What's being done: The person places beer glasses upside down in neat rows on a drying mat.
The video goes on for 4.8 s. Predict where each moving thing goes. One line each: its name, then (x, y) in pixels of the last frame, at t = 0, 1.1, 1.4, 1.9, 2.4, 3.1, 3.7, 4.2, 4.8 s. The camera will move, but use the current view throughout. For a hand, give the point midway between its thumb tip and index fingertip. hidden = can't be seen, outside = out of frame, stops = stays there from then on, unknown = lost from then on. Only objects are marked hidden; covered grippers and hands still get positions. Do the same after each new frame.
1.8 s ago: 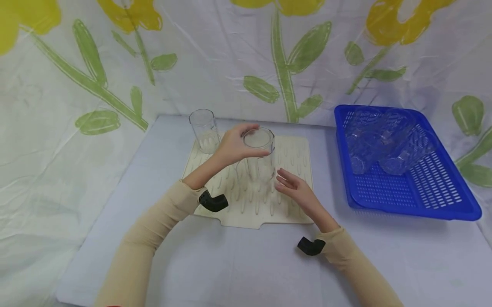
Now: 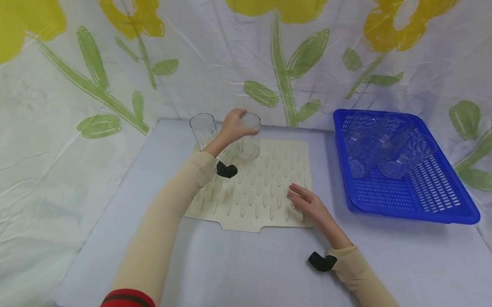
right hand: (288, 191) (285, 195) (289, 193) (309, 181) (338, 165) (376, 139) (381, 133) (376, 137) (376, 139)

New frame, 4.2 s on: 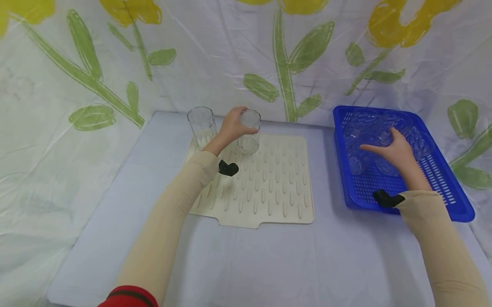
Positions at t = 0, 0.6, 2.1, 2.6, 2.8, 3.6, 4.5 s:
clear glass beer mug: (367, 153) (367, 153) (367, 154) (368, 154) (369, 153) (376, 144) (363, 147)
right hand: (377, 135) (376, 137) (373, 140) (374, 138) (375, 137) (386, 129) (379, 134)

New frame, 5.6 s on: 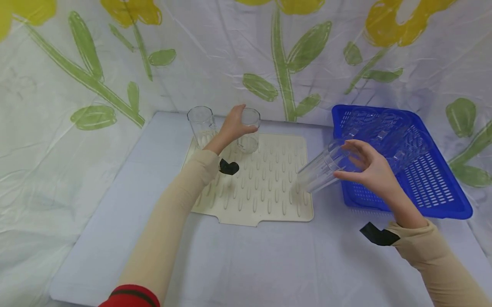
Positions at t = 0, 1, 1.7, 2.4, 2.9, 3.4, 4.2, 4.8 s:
clear glass beer mug: (326, 167) (309, 177) (300, 176) (301, 172) (298, 170) (298, 171) (292, 169) (289, 168)
left hand: (248, 116) (260, 135) (280, 186) (276, 182) (270, 177) (269, 175) (268, 164) (277, 159)
right hand: (338, 157) (320, 166) (321, 163) (324, 162) (318, 163) (318, 168) (312, 172) (304, 179)

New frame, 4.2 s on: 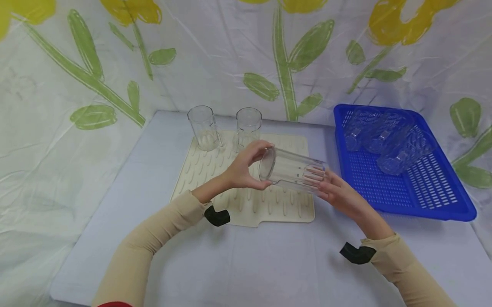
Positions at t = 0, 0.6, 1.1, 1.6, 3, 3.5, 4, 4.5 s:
clear glass beer mug: (293, 170) (290, 169) (289, 166) (284, 166) (289, 135) stops
left hand: (269, 165) (278, 160) (285, 155) (287, 154) (293, 122) (292, 123) stops
right hand: (313, 173) (305, 179) (303, 184) (303, 187) (309, 194) stops

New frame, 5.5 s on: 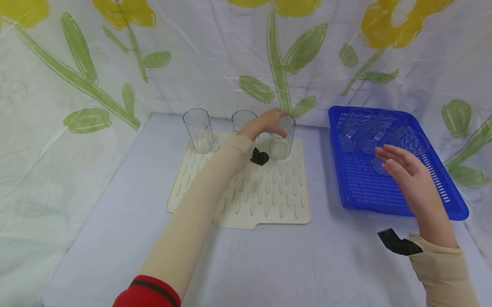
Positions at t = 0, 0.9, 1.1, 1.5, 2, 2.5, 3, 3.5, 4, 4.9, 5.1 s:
clear glass beer mug: (402, 146) (402, 146) (402, 146) (402, 146) (402, 146) (399, 156) (398, 160) (398, 163) (395, 165) (385, 166) (383, 166)
right hand: (382, 154) (430, 128) (427, 128) (423, 131) (415, 137) (414, 140) (409, 145) (401, 154) (401, 153) (395, 147) (394, 147)

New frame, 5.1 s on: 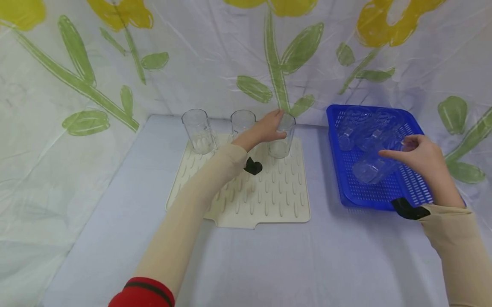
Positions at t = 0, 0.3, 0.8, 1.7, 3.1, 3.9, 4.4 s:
clear glass beer mug: (380, 163) (379, 161) (376, 158) (375, 160) (337, 175) (319, 179) (303, 186)
left hand: (282, 122) (281, 122) (280, 124) (276, 127) (271, 140) (275, 160) (273, 183)
right hand: (391, 144) (390, 144) (385, 144) (383, 147) (350, 166) (339, 173) (324, 179)

